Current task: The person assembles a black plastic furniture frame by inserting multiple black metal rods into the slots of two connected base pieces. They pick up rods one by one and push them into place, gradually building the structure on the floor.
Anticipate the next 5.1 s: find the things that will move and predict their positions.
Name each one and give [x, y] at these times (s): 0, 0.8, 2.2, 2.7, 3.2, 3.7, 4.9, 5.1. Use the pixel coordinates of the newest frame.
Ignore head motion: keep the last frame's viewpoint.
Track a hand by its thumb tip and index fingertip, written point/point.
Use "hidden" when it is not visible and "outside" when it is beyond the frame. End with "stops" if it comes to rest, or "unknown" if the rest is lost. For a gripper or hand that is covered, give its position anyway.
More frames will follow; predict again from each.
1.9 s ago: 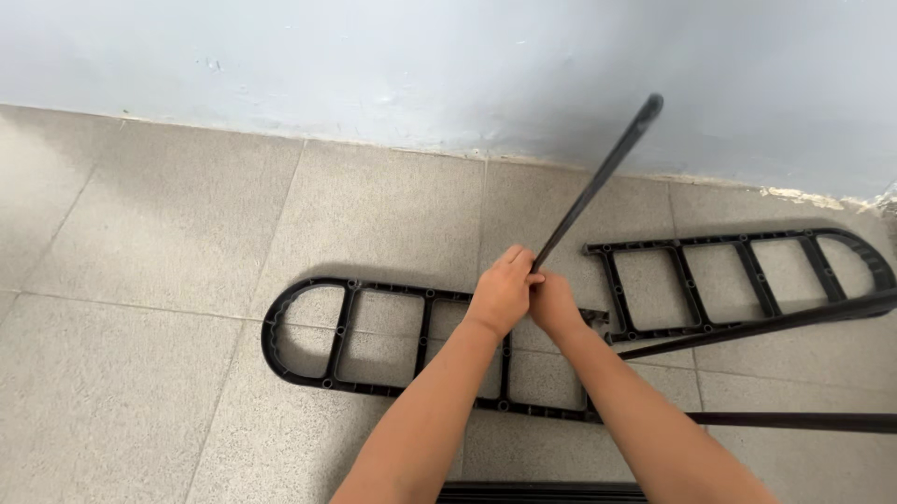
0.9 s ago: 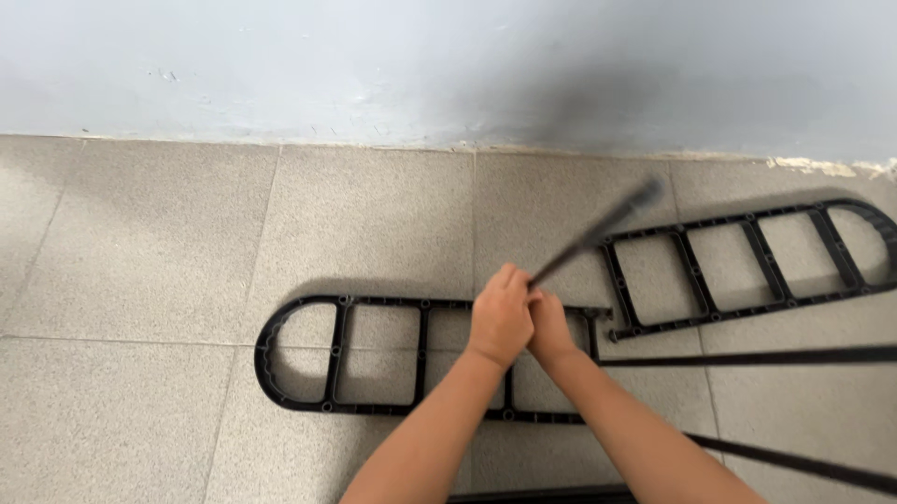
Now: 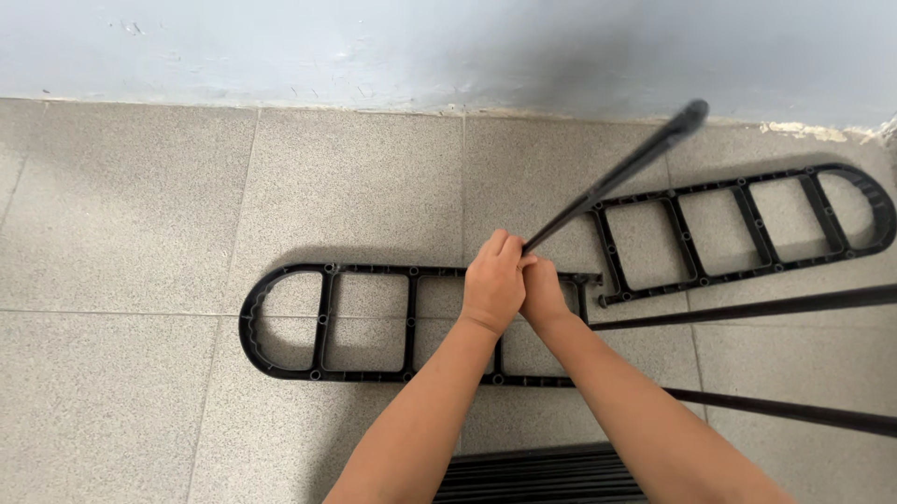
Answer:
black metal rod: [589, 200] [599, 253] stops
black metal rod: hidden hidden [561, 398] [585, 336] [603, 300] [598, 300] [584, 308] [578, 314]
left hand: [530, 255]/[521, 246] [493, 400]/[498, 392] [537, 397]/[532, 364] [547, 360]/[539, 351] [535, 319]/[531, 310] [535, 315]/[534, 306] [524, 314]/[524, 306] [522, 315]/[520, 307]
right hand: [506, 273]/[512, 273] [519, 385]/[515, 381] [533, 368]/[535, 352] [531, 348]/[534, 331] [530, 317]/[546, 309] [529, 314]/[545, 307] [529, 323]/[539, 313] [525, 328]/[537, 317]

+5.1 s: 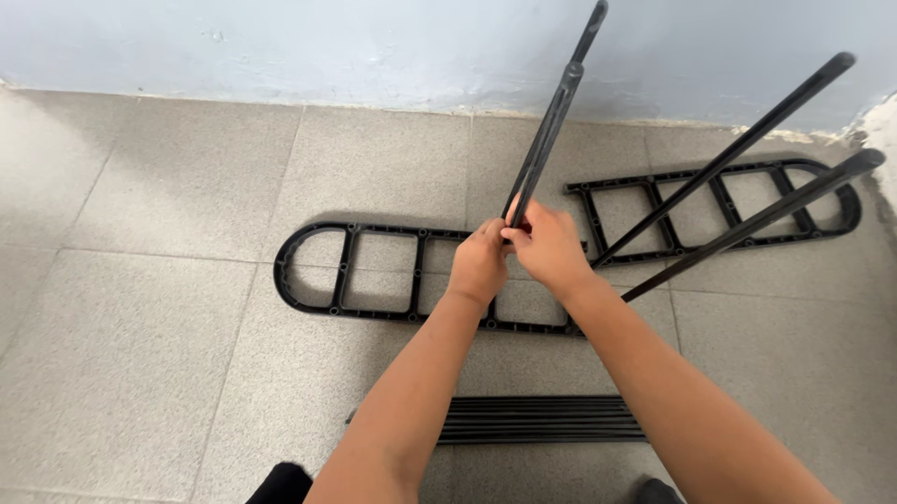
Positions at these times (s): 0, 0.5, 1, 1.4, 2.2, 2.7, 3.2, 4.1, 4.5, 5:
black metal rod: [531, 182] [541, 184] [549, 185] [550, 177] [559, 173] stops
black metal rod: hidden hidden hidden hidden [506, 399] [502, 337] [489, 241] [555, 204] [551, 206] [545, 211]
left hand: [509, 241]/[506, 233] [510, 240]/[509, 231] [510, 246]/[509, 238] [480, 280]/[487, 270] [472, 393]/[476, 389] [470, 333]/[466, 314] [492, 302]/[491, 282] [515, 298]/[513, 293] [513, 297]/[510, 294] [519, 302]/[515, 292]
right hand: [505, 230]/[514, 220] [508, 226]/[517, 220] [506, 235]/[515, 225] [517, 259]/[528, 235] [530, 399]/[528, 389] [520, 355]/[520, 346] [503, 296]/[508, 285] [515, 285]/[521, 272] [511, 289]/[519, 276] [508, 292]/[516, 282]

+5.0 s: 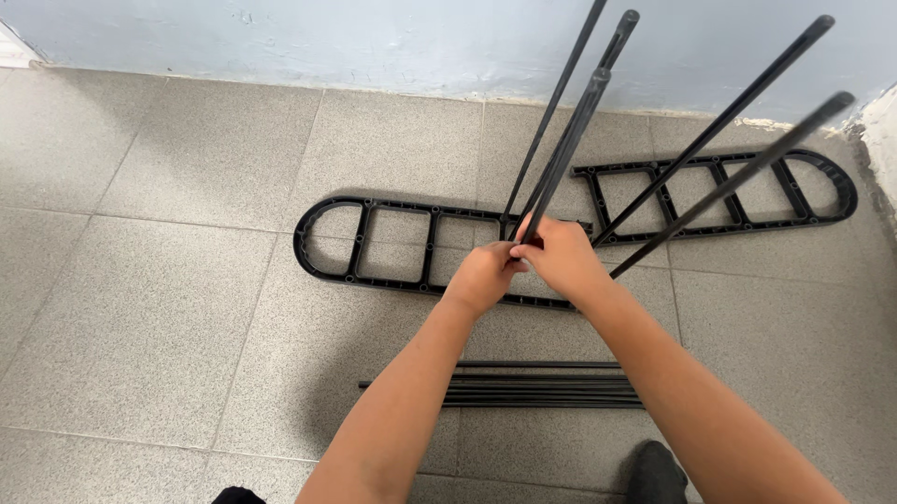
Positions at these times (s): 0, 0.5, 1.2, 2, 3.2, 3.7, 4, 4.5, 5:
black metal rod: [551, 186] [539, 192] [545, 189] [642, 197] stops
black metal rod: hidden hidden hidden [542, 358] [542, 358] [527, 352] [513, 323] [497, 307] [491, 152]
black plastic ladder-shaped frame: [433, 249] [433, 249] [433, 249] [433, 247] [466, 270] stops
left hand: [524, 264]/[521, 255] [513, 262]/[515, 251] [518, 259]/[516, 249] [441, 301]/[445, 278] [493, 351]/[491, 347] [480, 357]/[484, 356] [452, 302]/[453, 284] [416, 252]/[392, 222] [483, 259]/[484, 239]
right hand: [514, 251]/[522, 242] [509, 254]/[519, 247] [512, 249]/[519, 242] [536, 315]/[536, 293] [555, 339]/[559, 332] [532, 365]/[528, 356] [526, 333]/[522, 322] [516, 311]/[513, 300] [492, 213]/[485, 201]

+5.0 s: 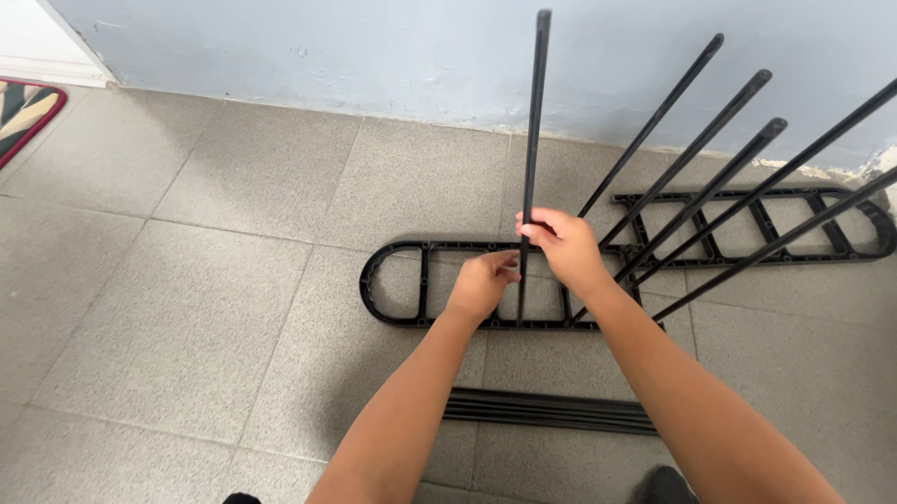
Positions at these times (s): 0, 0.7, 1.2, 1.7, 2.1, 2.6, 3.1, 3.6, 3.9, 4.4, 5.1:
black metal rod: [531, 168] [523, 114] [526, 117] [529, 117] [536, 112] [507, 128] [494, 129] [523, 128] [523, 130] [531, 130] [521, 140]
left hand: [514, 272]/[516, 253] [498, 209]/[502, 199] [502, 199]/[504, 191] [502, 201]/[504, 192] [506, 200]/[504, 195] [499, 206]/[497, 195] [489, 210]/[489, 201] [498, 207]/[500, 195] [501, 211]/[499, 200] [494, 208]/[505, 200] [499, 210]/[502, 209]
right hand: [527, 227]/[519, 216] [508, 179]/[505, 168] [509, 167]/[508, 159] [509, 170]/[510, 163] [508, 170]/[510, 161] [489, 178]/[495, 172] [479, 177]/[483, 174] [495, 176]/[499, 172] [497, 180]/[503, 175] [505, 183]/[508, 179] [500, 185]/[503, 183]

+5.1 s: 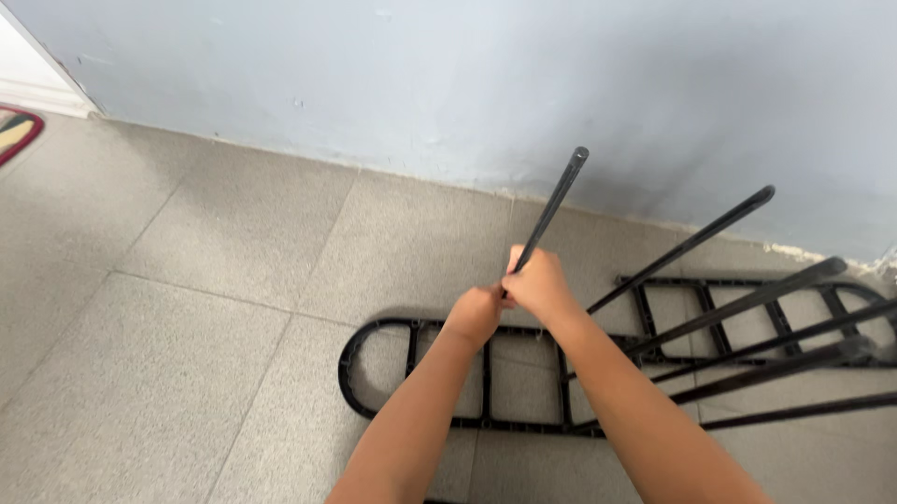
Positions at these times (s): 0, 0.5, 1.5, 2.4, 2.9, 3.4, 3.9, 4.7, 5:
black metal rod: [535, 235] [556, 212] [554, 224] [547, 267] [538, 252] [531, 235] [561, 228] stops
left hand: [503, 296]/[507, 295] [493, 318]/[496, 306] [498, 332]/[500, 315] [494, 341]/[494, 327] [492, 339]/[493, 326] [493, 336]/[495, 324] [491, 348]/[496, 335] [484, 457]/[487, 454] outside/[494, 484]
right hand: [508, 277]/[512, 276] [509, 292]/[513, 282] [507, 313]/[513, 319] [509, 337]/[516, 338] [507, 337]/[512, 334] [500, 316]/[508, 323] [522, 342]/[522, 348] [545, 475]/[542, 459] outside/[535, 487]

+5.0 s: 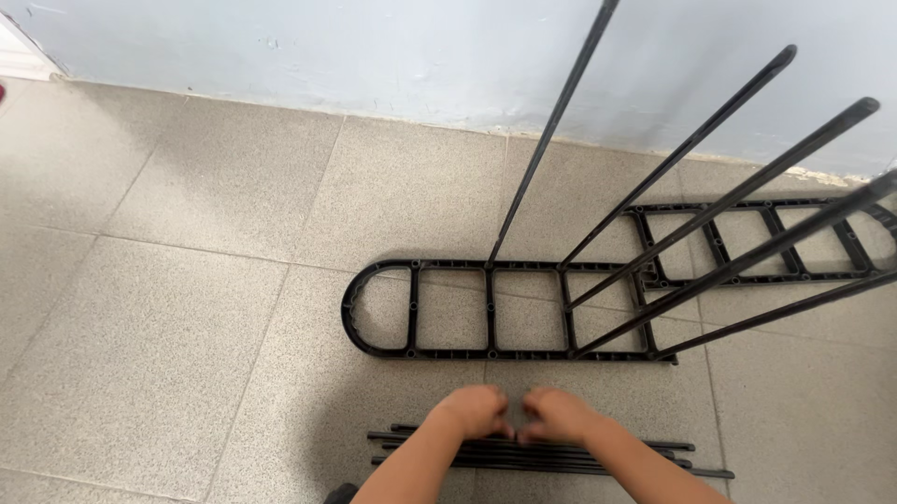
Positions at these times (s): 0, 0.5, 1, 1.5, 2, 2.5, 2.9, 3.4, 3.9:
black metal rod: hidden [528, 424] [541, 301] [592, 193] [618, 176] [635, 166] [616, 169] [590, 178] [602, 181]
left hand: [500, 432]/[495, 414] [498, 424]/[500, 416] [476, 290]/[455, 259] [501, 323]/[505, 301] [493, 315]/[495, 289] [491, 308]/[490, 287] [495, 328]/[488, 292] [491, 330]/[487, 294] [509, 295]/[517, 274]
right hand: [532, 439]/[536, 413] [538, 430]/[535, 419] [540, 322]/[541, 315] [548, 252]/[564, 245] [562, 229]/[577, 221] [564, 223]/[580, 216] [543, 234]/[558, 228] [528, 245]/[545, 239] [533, 245]/[543, 241]

